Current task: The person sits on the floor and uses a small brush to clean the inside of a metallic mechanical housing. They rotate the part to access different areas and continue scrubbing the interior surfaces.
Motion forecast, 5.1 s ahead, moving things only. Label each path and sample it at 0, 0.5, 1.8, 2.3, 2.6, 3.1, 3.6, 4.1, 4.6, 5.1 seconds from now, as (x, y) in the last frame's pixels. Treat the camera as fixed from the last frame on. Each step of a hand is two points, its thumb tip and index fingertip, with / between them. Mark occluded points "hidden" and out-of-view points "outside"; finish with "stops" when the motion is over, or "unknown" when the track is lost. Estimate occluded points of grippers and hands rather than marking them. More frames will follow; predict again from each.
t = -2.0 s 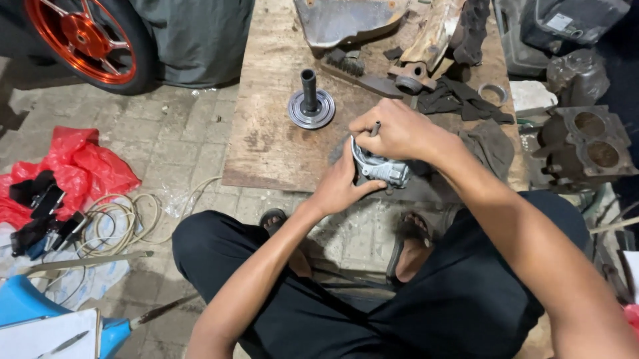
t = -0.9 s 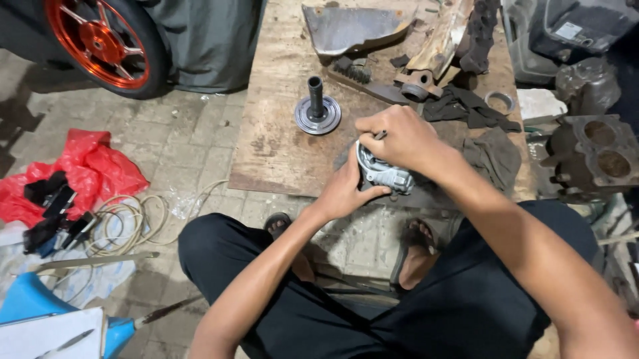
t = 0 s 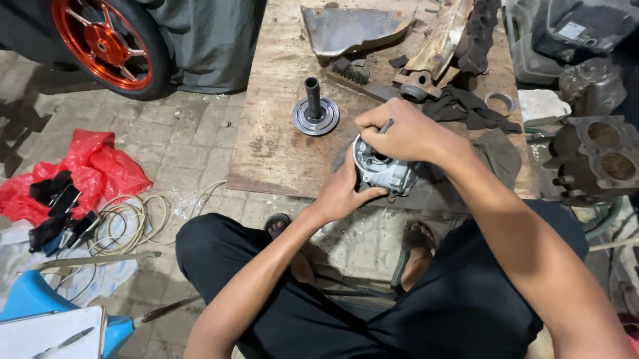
thin gray metal cleaning tool: (383, 131) (376, 137) (378, 135) (380, 143) (381, 144) (378, 139) (376, 134) (377, 134) (377, 129) (376, 136)
right hand: (375, 125)/(389, 138) (366, 136)/(382, 143) (364, 127)/(354, 134) (365, 140)/(372, 153) (368, 139)/(375, 154) (365, 135)/(379, 147) (368, 129)/(380, 146) (364, 125)/(356, 143) (364, 128)/(354, 130) (363, 137)/(378, 143)

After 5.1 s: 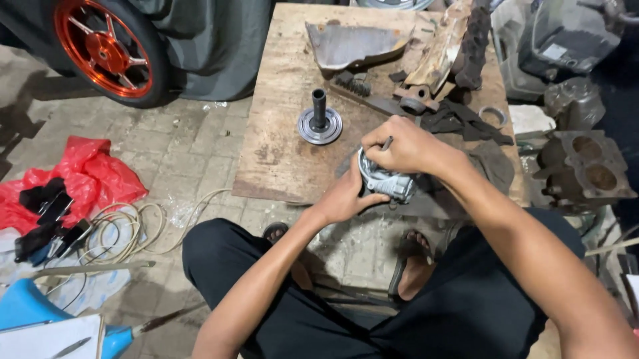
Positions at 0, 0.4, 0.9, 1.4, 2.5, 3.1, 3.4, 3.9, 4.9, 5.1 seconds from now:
right hand: (372, 148)/(387, 154) (374, 145)/(392, 161) (374, 139)/(370, 151) (375, 139)/(370, 148) (379, 141)/(394, 154) (374, 137)/(391, 154) (372, 138)/(387, 155) (371, 138)/(389, 154) (371, 135)/(362, 152) (371, 132)/(367, 148)

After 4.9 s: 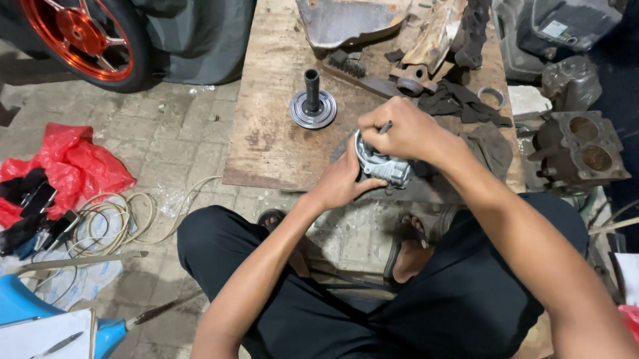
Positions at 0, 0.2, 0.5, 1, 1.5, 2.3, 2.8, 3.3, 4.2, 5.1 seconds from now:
right hand: (370, 117)/(360, 135) (370, 114)/(365, 131) (370, 118)/(385, 137) (368, 117)/(377, 135) (373, 129)/(376, 145) (371, 130)/(372, 138) (372, 128)/(391, 144) (375, 124)/(391, 138) (374, 121)/(393, 138) (364, 120)/(391, 136)

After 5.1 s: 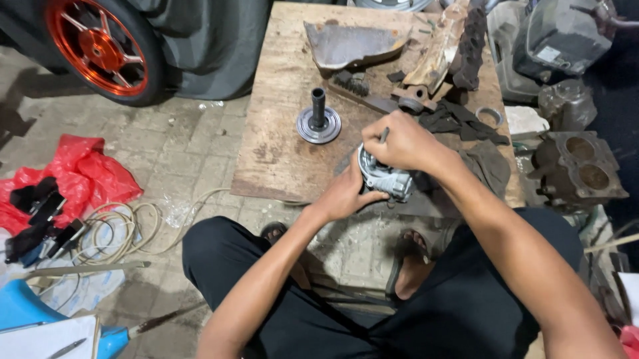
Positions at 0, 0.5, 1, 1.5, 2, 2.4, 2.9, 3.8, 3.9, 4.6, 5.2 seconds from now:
thin gray metal cleaning tool: (382, 139) (382, 135) (381, 135) (381, 140) (384, 140) (384, 141) (382, 139) (381, 143) (381, 141) (405, 119) (389, 127)
right hand: (366, 133)/(392, 149) (370, 130)/(392, 145) (373, 129)/(388, 148) (371, 127)/(382, 148) (376, 136)/(367, 152) (374, 128)/(367, 145) (374, 137)/(373, 154) (369, 131)/(364, 149) (369, 135)/(381, 156) (399, 107)/(379, 104) (376, 124)/(382, 133)

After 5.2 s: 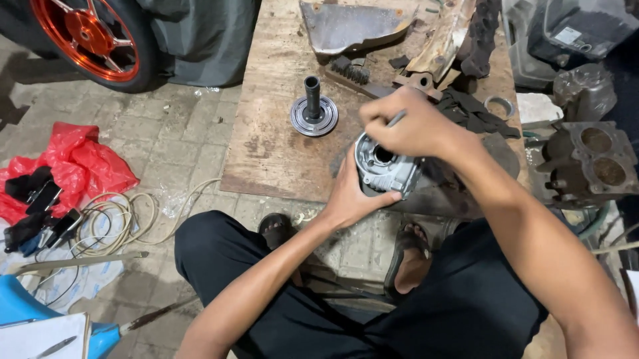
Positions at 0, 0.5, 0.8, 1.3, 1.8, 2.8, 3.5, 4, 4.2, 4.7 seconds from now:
silver metal engine housing: (386, 167) (386, 174) (386, 172) (390, 165) (386, 169) (383, 169) (385, 171) (386, 172) (385, 172) (396, 151)
thin gray metal cleaning tool: (391, 124) (378, 138) (378, 136) (403, 116) (390, 144) (390, 144) (382, 138) (372, 129) (371, 126) (377, 160)
right hand: (377, 120)/(384, 130) (365, 137)/(368, 145) (369, 135)/(368, 145) (390, 111)/(365, 113) (385, 149)/(385, 153) (375, 146)/(372, 146) (373, 140)/(374, 142) (362, 131)/(377, 142) (365, 127)/(377, 141) (361, 151)/(365, 148)

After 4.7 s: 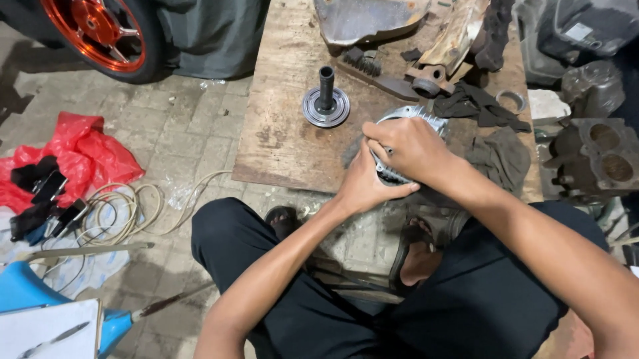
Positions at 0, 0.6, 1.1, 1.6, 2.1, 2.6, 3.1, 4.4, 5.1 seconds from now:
silver metal engine housing: (407, 143) (406, 142) (407, 140) (408, 140) (405, 155) (404, 158) (397, 163) (405, 156) (404, 159)
thin gray metal cleaning tool: (388, 152) (383, 149) (377, 151) (371, 154) (423, 108) (412, 129) (390, 135) (404, 108) (398, 121)
right hand: (372, 143)/(376, 140) (369, 139)/(370, 136) (367, 142)/(368, 136) (366, 143)/(363, 137) (408, 108)/(407, 95) (396, 133)/(406, 138) (376, 133)/(383, 139) (393, 115)/(384, 114) (389, 120)/(389, 132)

